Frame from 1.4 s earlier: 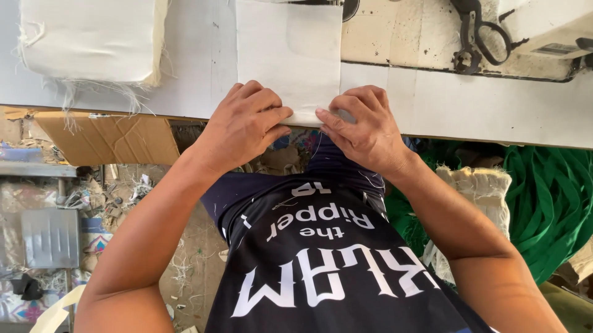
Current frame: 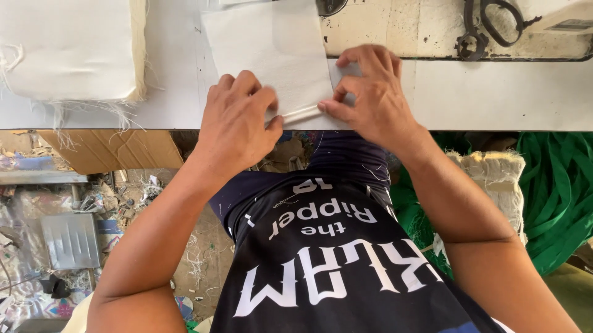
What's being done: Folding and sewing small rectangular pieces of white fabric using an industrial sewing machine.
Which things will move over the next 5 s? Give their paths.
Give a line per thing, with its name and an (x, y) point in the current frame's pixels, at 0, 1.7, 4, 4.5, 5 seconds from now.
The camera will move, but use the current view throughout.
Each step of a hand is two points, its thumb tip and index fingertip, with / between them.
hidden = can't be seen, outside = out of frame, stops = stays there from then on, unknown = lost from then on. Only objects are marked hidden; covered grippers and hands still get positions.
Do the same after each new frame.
white fabric rectangle: (269, 59) (269, 53) hidden outside outside
white fabric rectangle: (70, 46) (70, 46) hidden (95, 55) (131, 58)
left hand: (280, 118)/(275, 103) (317, 47)/(319, 36) unknown
right hand: (319, 108)/(343, 105) (334, 37)/(329, 26) (369, 26)/outside (461, 14)/outside (457, 16)/outside

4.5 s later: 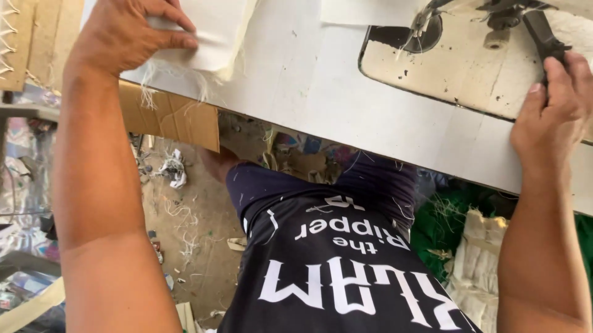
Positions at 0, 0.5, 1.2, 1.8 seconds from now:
white fabric rectangle: (204, 30) (240, 44) (353, 91) (355, 86)
left hand: (197, 43)/(189, 33) (266, 46)/(259, 44) (340, 146)/(333, 143) (340, 136)/(342, 134)
right hand: (541, 83)/(550, 58) (534, 85)/(554, 64) (384, 148)/(385, 144) (388, 142)/(388, 135)

